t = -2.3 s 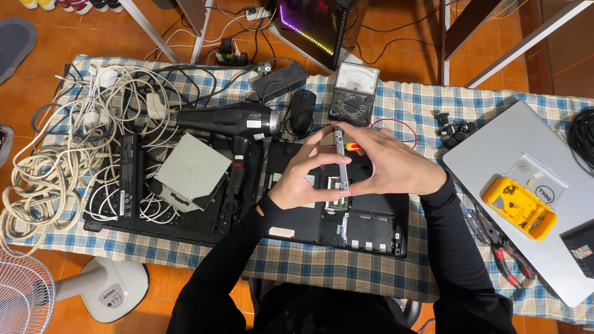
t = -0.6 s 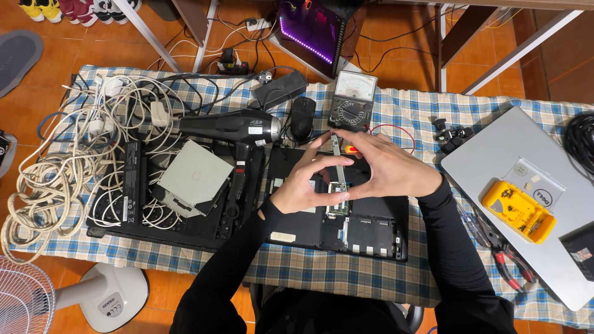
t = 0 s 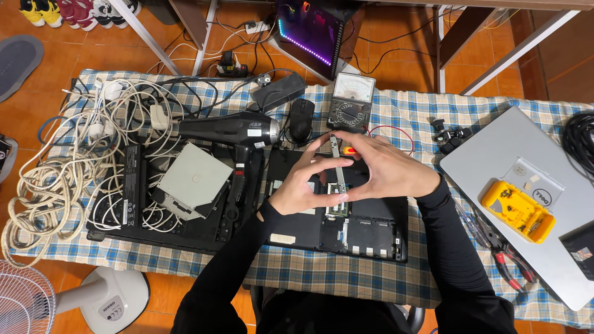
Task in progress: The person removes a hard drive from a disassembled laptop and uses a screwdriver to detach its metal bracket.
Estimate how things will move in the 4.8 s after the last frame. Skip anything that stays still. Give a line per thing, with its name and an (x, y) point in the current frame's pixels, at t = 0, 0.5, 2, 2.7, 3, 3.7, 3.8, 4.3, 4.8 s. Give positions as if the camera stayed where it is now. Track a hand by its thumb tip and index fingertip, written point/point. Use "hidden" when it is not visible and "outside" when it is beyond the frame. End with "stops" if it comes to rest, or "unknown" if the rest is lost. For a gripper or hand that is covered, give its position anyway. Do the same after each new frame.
yellow and red screwdriver: (349, 150) (349, 151) (352, 144) (419, 128) (451, 128) (563, 162) (568, 179) (588, 233) (586, 270)
left hand: (342, 199)/(348, 164) (343, 199)/(349, 164) (342, 193)/(342, 158) (340, 190)/(338, 156) (340, 191)/(337, 158) (339, 190)/(335, 157) (340, 191)/(336, 158) (343, 193)/(340, 162) (345, 189)/(337, 158)
right hand: (346, 202)/(336, 132) (346, 202)/(336, 130) (345, 198)/(338, 124) (409, 135)/(406, 99) (431, 130)/(436, 94) (565, 175)/(552, 169) (585, 199)/(563, 188) outside/(593, 271) outside/(585, 302)

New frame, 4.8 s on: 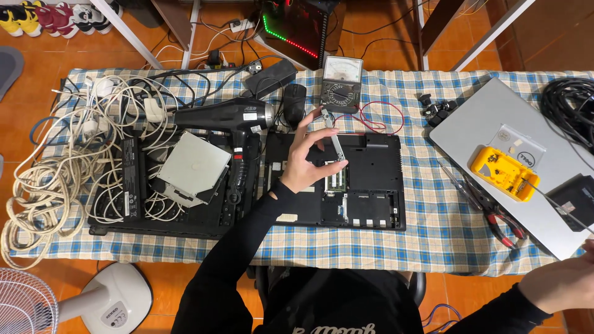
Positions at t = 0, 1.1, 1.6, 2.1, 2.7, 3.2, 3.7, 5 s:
yellow and red screwdriver: (577, 221) (579, 218) (583, 227) (572, 216) (550, 209) (547, 207) stops
right hand: outside/(578, 251) outside/(584, 224) outside/(580, 250) outside (578, 227)/(573, 228) (575, 225)/(570, 226) (571, 224)/(565, 226) (570, 223)/(566, 225)

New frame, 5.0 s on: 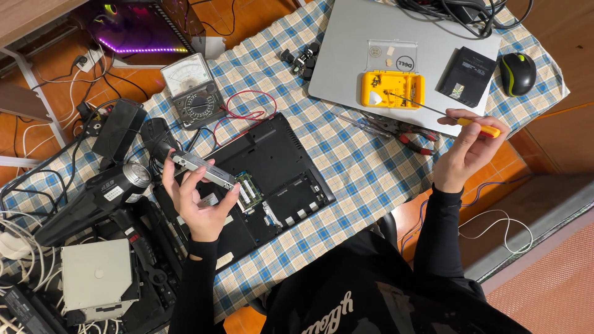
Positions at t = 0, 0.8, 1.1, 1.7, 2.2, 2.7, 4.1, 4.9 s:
hard drive with metal bracket: (203, 170) (215, 170) (195, 169) (193, 165) (191, 161) (196, 161) stops
yellow and red screwdriver: (449, 116) (473, 122) (454, 92) (270, 98) (245, 91) (242, 88) (210, 137) (192, 151)
left hand: (238, 185)/(202, 168) (239, 180)/(206, 162) (227, 184)/(191, 164) (225, 179)/(191, 159) (222, 177)/(190, 156) (225, 175)/(195, 156) (229, 169)/(199, 150) (228, 170)/(196, 152)
right hand: (476, 123)/(474, 124) (499, 136)/(493, 126) (491, 109)/(465, 99) (298, 88)/(300, 66) (262, 79)/(272, 55) (258, 72)/(264, 44) (214, 132)/(211, 99) (203, 143)/(183, 131)

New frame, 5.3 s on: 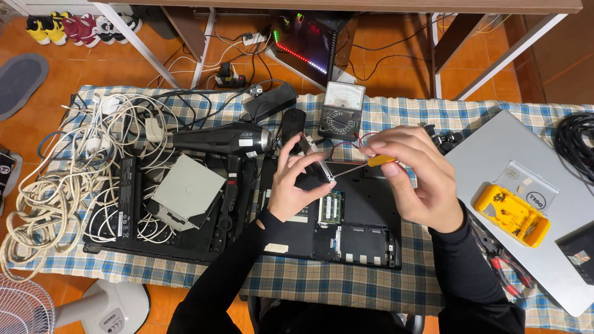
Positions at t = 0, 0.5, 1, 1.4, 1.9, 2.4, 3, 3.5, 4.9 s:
right hand: (383, 166)/(379, 150) (370, 169)/(373, 154) (369, 165)/(373, 151) (369, 167)/(374, 154) (368, 167)/(376, 148) (379, 168)/(377, 145) (367, 168)/(370, 156) (369, 171)/(372, 157) (370, 177)/(376, 161)

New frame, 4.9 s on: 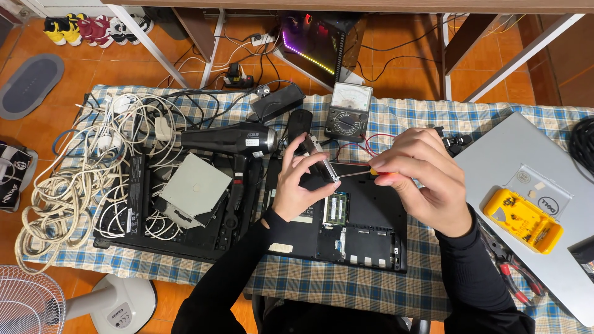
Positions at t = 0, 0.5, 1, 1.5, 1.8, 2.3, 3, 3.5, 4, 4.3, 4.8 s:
hard drive with metal bracket: (322, 160) (322, 160) (322, 160) (321, 158) (321, 158) (321, 166) (322, 180) (328, 174) (326, 181) (321, 175) (326, 177)
yellow and red screwdriver: (372, 172) (372, 172) (373, 170) (372, 171) (371, 171) (410, 155) (336, 172) (344, 177) (348, 173) (374, 154) (375, 160)
left hand: (336, 185)/(324, 156) (336, 185)/(324, 156) (337, 186)/(325, 157) (336, 184)/(325, 156) (335, 184)/(325, 156) (327, 182)/(314, 141) (300, 161)/(328, 155) (339, 206)/(314, 161) (341, 211)/(311, 172) (338, 202)/(315, 168) (340, 204)/(313, 172)
right hand: (375, 180)/(381, 164) (375, 181)/(381, 165) (376, 177)/(376, 161) (376, 178)/(377, 163) (375, 179)/(375, 163) (422, 149)/(421, 133) (326, 210)/(331, 163) (327, 199)/(346, 180) (333, 202)/(331, 164) (368, 167)/(357, 142) (372, 170)/(359, 150)

